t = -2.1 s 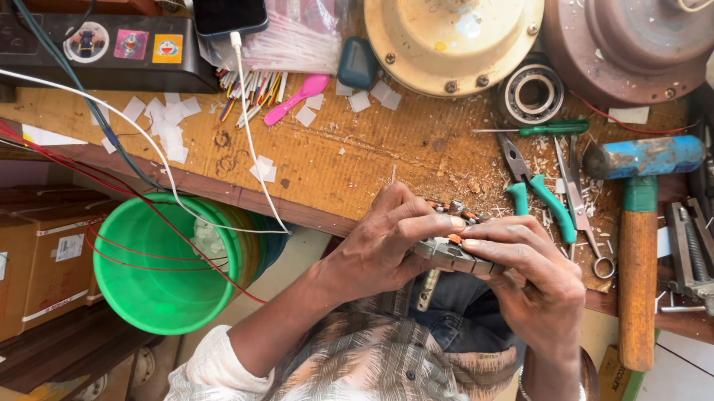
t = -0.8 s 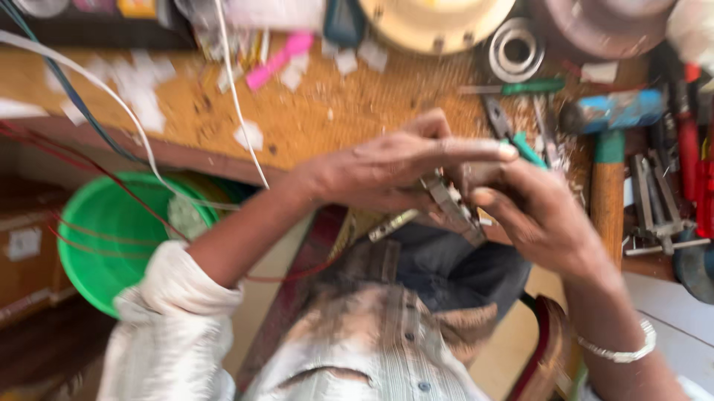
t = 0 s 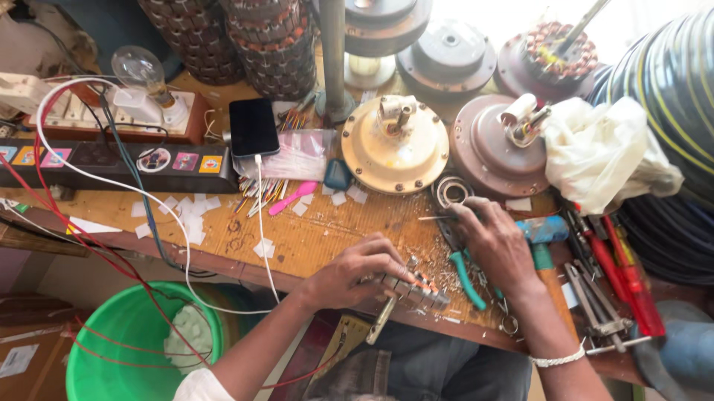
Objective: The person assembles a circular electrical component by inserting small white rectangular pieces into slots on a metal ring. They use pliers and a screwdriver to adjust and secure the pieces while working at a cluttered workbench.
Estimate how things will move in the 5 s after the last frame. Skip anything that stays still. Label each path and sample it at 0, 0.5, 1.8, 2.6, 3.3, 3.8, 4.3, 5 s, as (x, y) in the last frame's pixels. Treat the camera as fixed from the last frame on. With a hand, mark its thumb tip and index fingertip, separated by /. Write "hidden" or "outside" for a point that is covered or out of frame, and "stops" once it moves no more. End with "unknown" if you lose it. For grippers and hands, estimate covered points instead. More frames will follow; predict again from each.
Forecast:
round metal fan stator with copper coils and shaft: (411, 284) (412, 260) (412, 244) (407, 251) (402, 253) (408, 252) (414, 231) (417, 247)
green-handled screwdriver: (444, 217) (451, 220) hidden (459, 251) (447, 258) (459, 329) (481, 281) (459, 194)
left hand: (397, 295)/(414, 279) (398, 273)/(417, 260) (402, 266)/(403, 237) (400, 267)/(398, 241) (396, 270)/(394, 245) (403, 262)/(406, 236) (413, 242)/(417, 214) (401, 266)/(408, 237)
right hand: (459, 227)/(452, 203) (466, 231)/(450, 204) (457, 286)/(441, 257) (450, 285)/(425, 255) (460, 302)/(422, 251) (467, 327)/(457, 298) (483, 269)/(479, 254) (466, 179)/(449, 178)

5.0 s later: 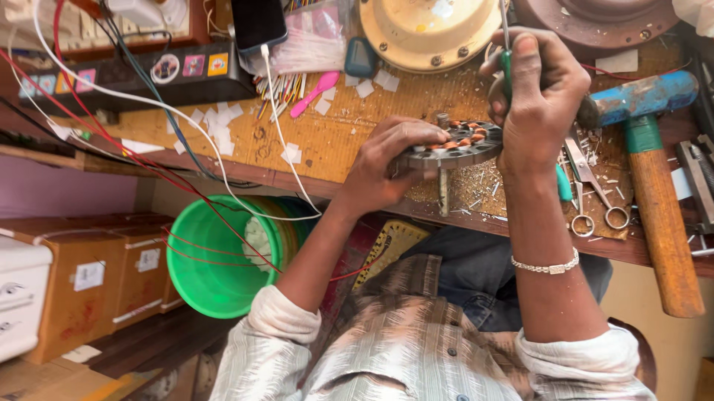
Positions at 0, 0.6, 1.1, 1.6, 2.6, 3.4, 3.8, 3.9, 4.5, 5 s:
round metal fan stator with copper coils and shaft: (452, 147) (430, 153) (433, 147) (431, 147) (409, 113) (461, 107) (449, 119) (432, 118) (439, 129) (434, 154)
green-handled screwdriver: (508, 61) (448, 84) (427, 76) (447, 83) (533, 138) hidden hidden hidden (508, 126) (508, 126)
left hand: (433, 172)/(439, 135) (425, 171)/(432, 138) (418, 167)/(427, 138) (434, 172)/(411, 124) (406, 124)/(395, 97) (381, 99)/(428, 55) (412, 161)/(400, 106) (429, 174)/(404, 103) (423, 145)/(423, 88) (421, 171)/(440, 123)
right hand: (524, 35)/(498, 38) (428, 63)/(430, 63) (425, 61)/(423, 60) (450, 65)/(439, 71) (532, 134)/(538, 118) (491, 136)/(497, 113) (449, 128)/(467, 113) (456, 114)/(450, 113) (497, 164)/(493, 147) (462, 180)/(457, 162)

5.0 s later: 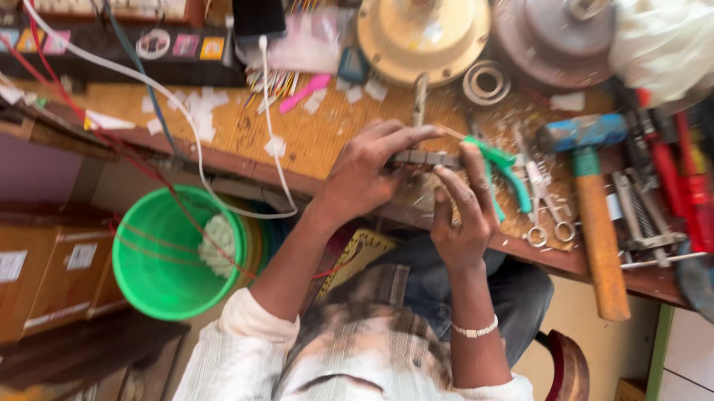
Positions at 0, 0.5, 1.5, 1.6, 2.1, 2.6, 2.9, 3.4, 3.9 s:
round metal fan stator with copper coils and shaft: (424, 160) (428, 154) (434, 148) (431, 153) (429, 154) (434, 160) (432, 169) (425, 162) (423, 157)
left hand: (411, 175)/(434, 132) (417, 167)/(430, 132) (420, 161)/(440, 135) (421, 165)/(441, 139) (420, 164)/(438, 138) (419, 172)/(441, 149) (422, 176)/(442, 154) (415, 170)/(433, 147) (413, 174)/(429, 110)
right hand: (444, 187)/(443, 169) (444, 182)/(442, 161) (452, 164)/(449, 164) (453, 161)/(451, 167) (445, 152)/(449, 173) (452, 180)/(479, 133) (437, 185)/(443, 132) (437, 182)/(442, 140) (445, 181)/(441, 144)

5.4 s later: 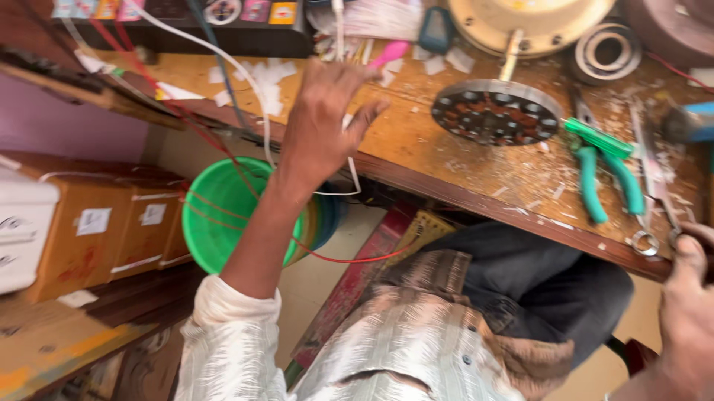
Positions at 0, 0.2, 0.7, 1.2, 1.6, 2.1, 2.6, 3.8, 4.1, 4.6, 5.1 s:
steel scissors: (653, 178) (653, 178) (653, 178) (653, 178) (646, 195) (656, 265) (502, 273) (509, 274) (492, 277) (489, 276) (522, 292)
small white paper piece: hidden (349, 126) (375, 146) (379, 153) (374, 165) (405, 177) (504, 219) (488, 227) (487, 232) (489, 234) (483, 222)
left hand: (387, 107)/(379, 73) (359, 141)/(350, 118) (380, 191)/(377, 155) (355, 177)/(352, 112) (367, 184)/(371, 167) (406, 183)/(407, 169) (505, 212)/(506, 207) (482, 225)/(489, 215) (485, 230)/(488, 227) (488, 230)/(489, 228) (480, 215)/(483, 213)
right hand: (684, 259)/(681, 253) (667, 276)/(662, 270) (663, 269)/(654, 261) (658, 263)/(660, 252) (643, 263)/(675, 255) (625, 291)/(664, 256) (478, 335)/(467, 285) (476, 333)/(470, 285) (471, 348)/(458, 289) (467, 344)/(459, 290) (492, 339)/(492, 303)

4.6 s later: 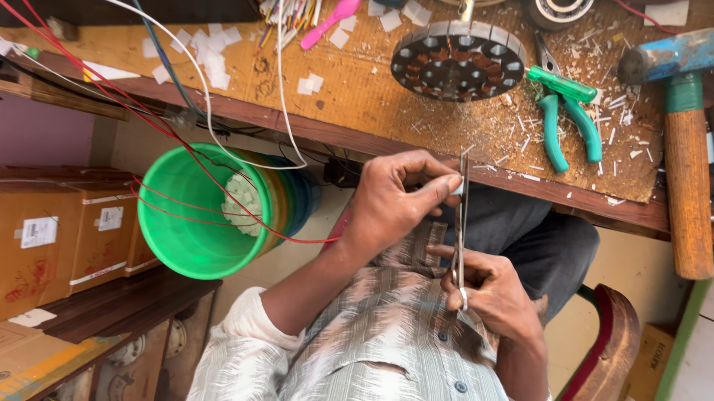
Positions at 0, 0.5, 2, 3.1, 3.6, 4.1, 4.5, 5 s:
steel scissors: (461, 232) (496, 243) (642, 90) stops
small white paper piece: (457, 186) (451, 176) (493, 214) (526, 182) (496, 194) hidden hidden hidden
left hand: (455, 181)/(456, 179) (446, 167)/(450, 166) (484, 211)/(488, 207) (523, 200)/(528, 179) (493, 201)/(505, 180) (501, 231)/(503, 213) (490, 222)/(488, 222) (482, 214)/(482, 214)
right hand: (444, 303)/(434, 253) (468, 295)/(467, 261) (498, 220)/(514, 218) (539, 192)/(556, 169) (499, 201)/(519, 186) (492, 208)/(501, 201) (494, 224)/(508, 223) (491, 222)/(507, 217)

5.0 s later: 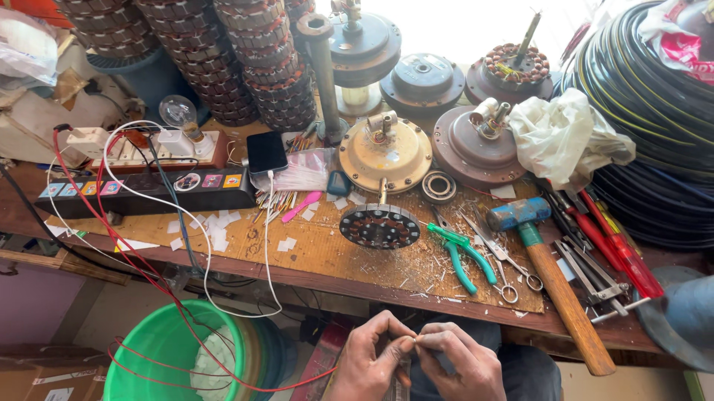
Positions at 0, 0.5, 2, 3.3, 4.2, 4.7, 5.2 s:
round metal fan stator with copper coils and shaft: (379, 226) (379, 226) (379, 226) (393, 232) (389, 232) (394, 227) (393, 227)
small white paper piece: hidden hidden (452, 300) hidden (401, 236) stops
left hand: (411, 341)/(412, 343) (415, 336)/(411, 333) (375, 243)/(361, 202) (394, 244)/(401, 219) (403, 249)/(405, 227) (397, 242)/(403, 226) (394, 249)/(403, 228)
right hand: (419, 349)/(426, 341) (424, 333)/(428, 328) (454, 297)/(458, 290) (419, 241)/(411, 232) (407, 238)/(408, 233) (413, 235)/(409, 228) (414, 244)/(405, 234)

